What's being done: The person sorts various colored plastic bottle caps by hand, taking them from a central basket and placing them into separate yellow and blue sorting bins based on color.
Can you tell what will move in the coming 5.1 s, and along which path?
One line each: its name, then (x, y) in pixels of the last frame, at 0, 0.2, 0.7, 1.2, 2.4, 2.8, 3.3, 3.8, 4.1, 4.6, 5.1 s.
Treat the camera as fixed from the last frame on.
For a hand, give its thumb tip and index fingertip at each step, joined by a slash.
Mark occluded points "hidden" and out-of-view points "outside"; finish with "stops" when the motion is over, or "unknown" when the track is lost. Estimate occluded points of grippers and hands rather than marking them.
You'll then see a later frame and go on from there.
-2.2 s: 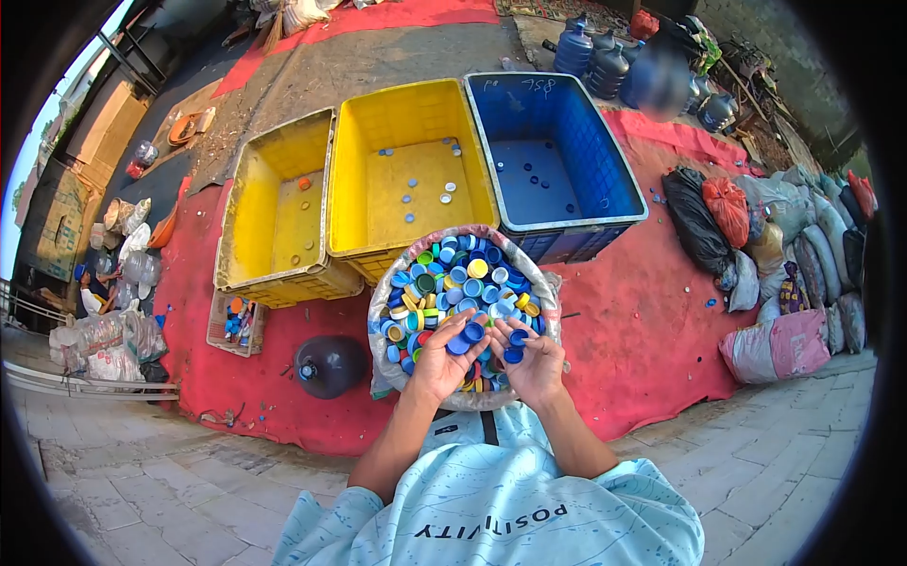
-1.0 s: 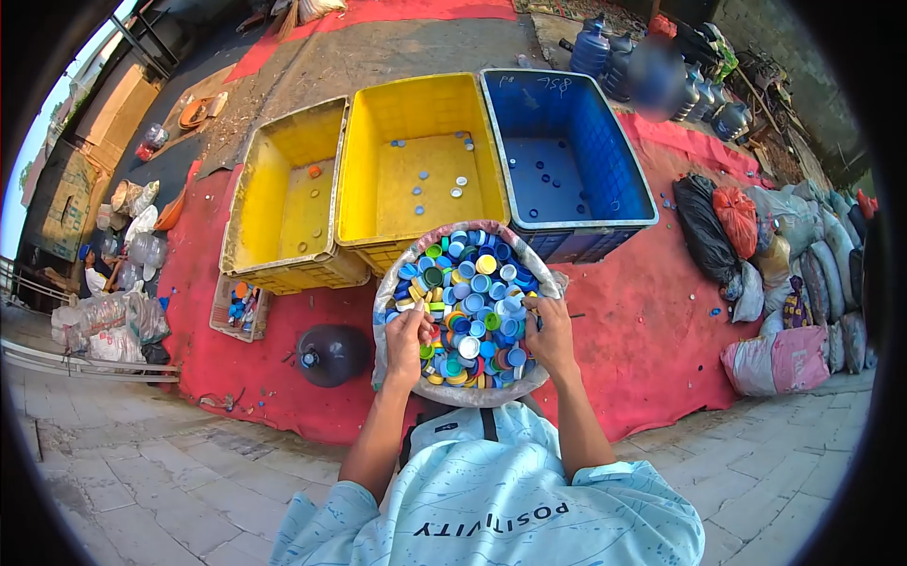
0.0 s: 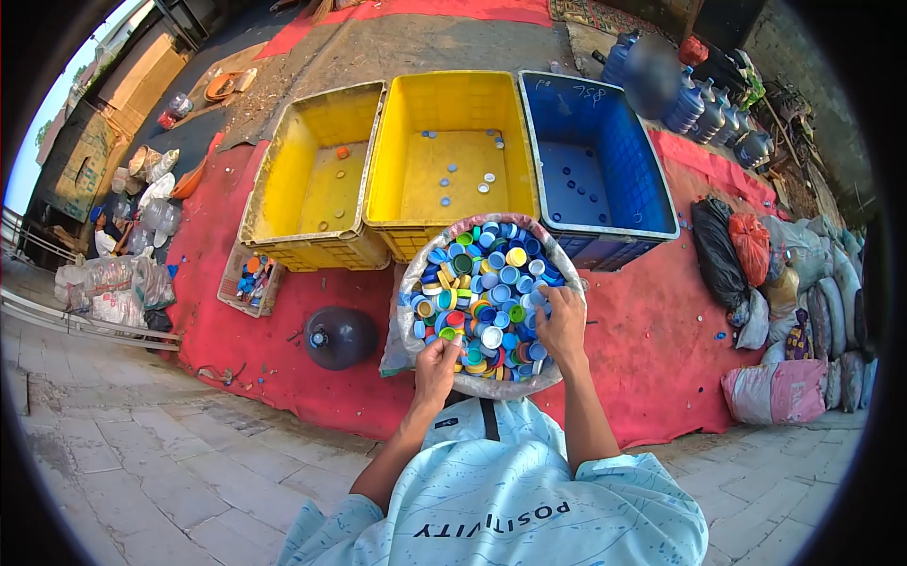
bunch of light blue bottle caps: hidden hidden (541, 298) (569, 340) (564, 356) (529, 318) (520, 284) (520, 276) (538, 296) (532, 325) (520, 327)
bunch of light blue bottle caps: hidden hidden hidden hidden (498, 293) (468, 308) (458, 341) (444, 328) hidden hidden hidden
left hand: (458, 337)/(461, 353) (453, 340)/(457, 356) (461, 334)/(459, 350) (494, 319)/(481, 308) (507, 301)/(490, 284) (482, 316)/(465, 299) (474, 344)/(462, 333) (470, 319)/(461, 317) (480, 293)/(470, 276) (485, 292)/(481, 268) (483, 294)/(477, 264)
right hand: (541, 308)/(544, 291) (537, 307)/(542, 290) (541, 299)/(544, 292) (578, 323)/(566, 316) (572, 331)/(569, 347) (523, 312)/(528, 316) (505, 286)/(524, 274) (512, 285)/(529, 272) (533, 302)/(541, 295) (529, 330)/(534, 321) (515, 335)/(518, 327)

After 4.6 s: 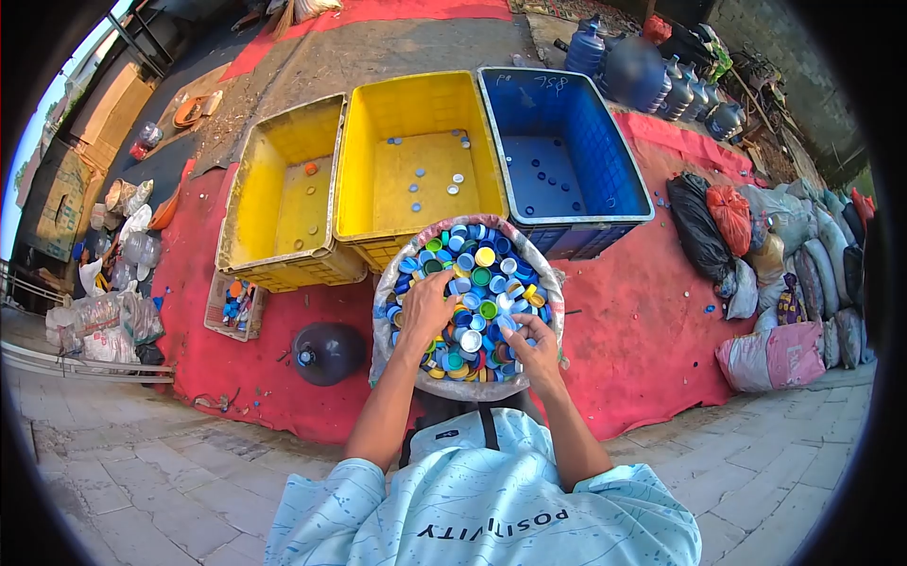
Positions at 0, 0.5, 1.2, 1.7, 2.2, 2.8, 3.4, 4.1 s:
bunch of light blue bottle caps: (507, 325) (495, 329) (488, 338) (476, 302) hidden hidden hidden hidden
bunch of light blue bottle caps: hidden hidden (444, 287) (411, 292) hidden hidden hidden hidden
left hand: (458, 296)/(451, 273) (457, 299)/(447, 270) (450, 292)/(438, 272) (389, 269)/(412, 269) (376, 197)/(387, 197) (425, 333)/(413, 320) (432, 336)/(422, 318) (402, 331)/(403, 318)
right hand: (505, 331)/(509, 320) (491, 337)/(494, 328) (491, 335)/(488, 329) (490, 299)/(475, 282) (478, 215)/(473, 200) (506, 331)/(505, 310) (494, 345)/(493, 322) (479, 374)/(479, 336)

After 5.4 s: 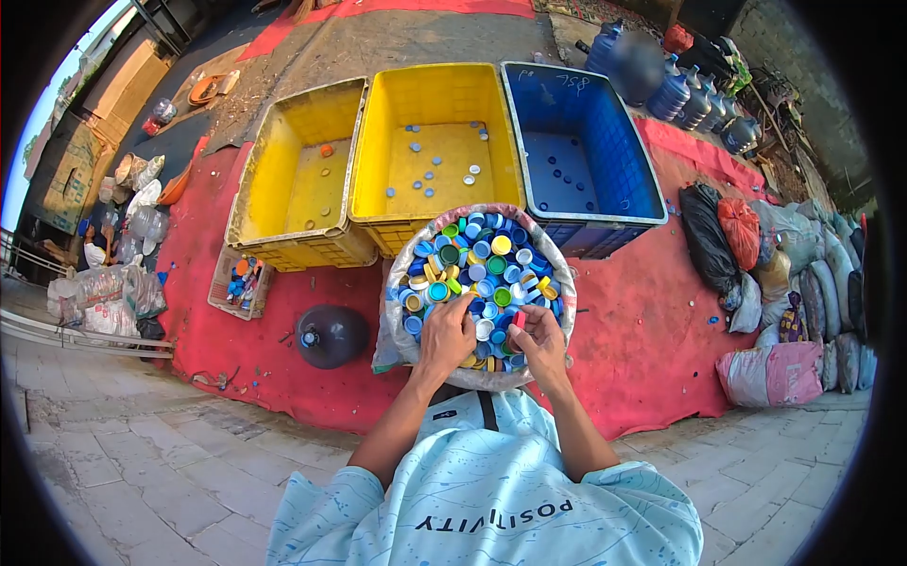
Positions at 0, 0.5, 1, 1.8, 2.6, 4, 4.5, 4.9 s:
red bottle cap: hidden hidden hidden hidden (420, 331) (279, 220) (309, 172) (309, 172)
red bottle cap: (519, 320) (527, 332) (521, 338) (516, 335) hidden (338, 196) (344, 148) (344, 148)
orange bottle cap: hidden hidden hidden (484, 314) (423, 307) (303, 219) (296, 223) (296, 223)
left hand: (472, 317)/(470, 297) (461, 308)/(468, 282) (471, 315)/(477, 292) (490, 325)/(489, 298) (403, 309)/(424, 290) (242, 215)/(271, 198) (331, 273)/(343, 277) (387, 284)/(395, 301)
right hand: (512, 328)/(521, 311) (532, 326)/(524, 311) (523, 334)/(517, 317) (513, 327)/(512, 311) (480, 311)/(478, 307) (312, 211)/(314, 201) (378, 307)/(377, 278) (490, 341)/(488, 321)

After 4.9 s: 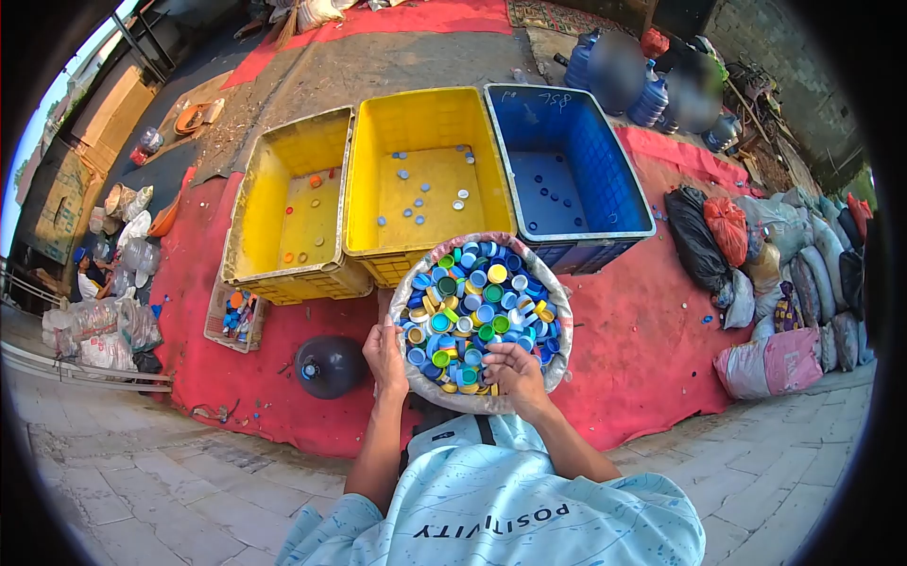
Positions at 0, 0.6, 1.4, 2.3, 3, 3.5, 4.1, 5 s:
pale yellow bottle cap: (497, 273) (497, 273) (527, 290) hidden hidden (573, 367) (562, 363) (445, 194)
bunch of light blue bottle caps: hidden hidden hidden (489, 315) (461, 362) (477, 355) (495, 347) (409, 211)
light blue bottle cap: hidden hidden hidden hidden (531, 362) (574, 354) (562, 351) (440, 206)
left hand: (389, 320)/(398, 335) (429, 344)/(423, 345) (468, 346)/(453, 337) (493, 320)/(487, 299) (470, 346)/(469, 348) (536, 351)/(520, 330) (494, 327)/(501, 332) (391, 210)/(416, 216)
right hand: (493, 368)/(489, 349) (511, 301)/(519, 277) (530, 287)/(529, 272) (542, 343)/(545, 339) (530, 375)/(537, 347) (597, 343)/(576, 335) (566, 334)/(559, 337) (511, 223)/(504, 208)

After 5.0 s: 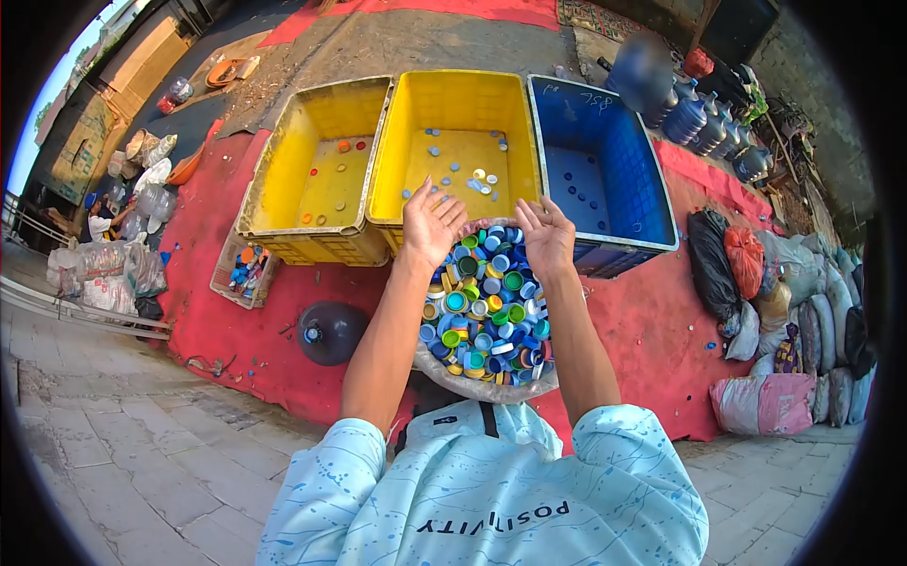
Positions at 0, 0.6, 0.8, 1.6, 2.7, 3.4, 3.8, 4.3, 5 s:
teal bottle cap: (455, 301) (455, 301) (455, 301) (455, 301) (455, 301) (450, 303) (447, 304) (414, 325) hidden
lime green bottle cap: hidden hidden hidden hidden hidden (517, 313) (517, 313) (517, 313) (539, 308)
left hand: (425, 180)/(447, 191) (433, 285)/(430, 296) (435, 298)/(435, 305) (454, 313)/(444, 298) (460, 312)/(449, 294) (451, 310)/(450, 297) (441, 302)/(446, 292) (400, 318)/(408, 315) (457, 350)/(435, 331)
right hand: (543, 211)/(537, 197) (546, 319)/(550, 304) (538, 327)/(539, 312) (531, 329)/(532, 318) (534, 336)/(535, 325) (521, 337)/(520, 324) (524, 334)/(522, 321) (531, 326)/(533, 300) (538, 317)/(535, 300)

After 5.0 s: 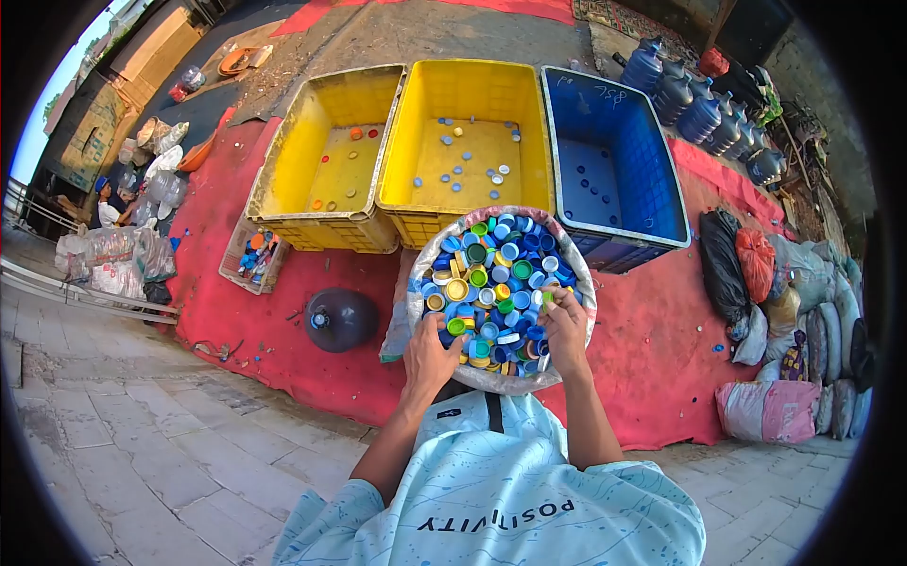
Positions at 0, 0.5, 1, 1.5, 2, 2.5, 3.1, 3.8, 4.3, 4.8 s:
teal bottle cap: hidden hidden (437, 348) (440, 350) (452, 332) (466, 248) (466, 153) hidden hidden hidden
lime green bottle cap: (456, 325) (455, 327) (441, 330) (442, 330) (455, 315) (472, 238) (455, 179) stops
lime green bottle cap: (547, 297) (542, 336) (538, 332) (533, 327) (528, 322) (517, 263) (474, 182) stops
green bottle cap: (505, 306) (505, 306) (505, 306) (502, 304) (519, 296) (526, 258) (470, 172) stops
left hand: (463, 338)/(441, 317) (467, 331)/(442, 316) (445, 325)/(449, 320) (447, 330)/(444, 322) (438, 306)/(456, 301) (451, 222)/(470, 225) (426, 215)/(443, 218) (480, 343)/(472, 326) (474, 343)/(469, 327) (477, 333)/(477, 295)
right hand: (546, 307)/(543, 289) (542, 309)/(541, 314) (506, 318)/(526, 304) (499, 316)/(517, 302) (533, 301)/(518, 290) (535, 250)/(519, 246) (572, 243)/(562, 226) (517, 346)/(530, 333) (505, 347)/(522, 332) (512, 342)/(523, 330)

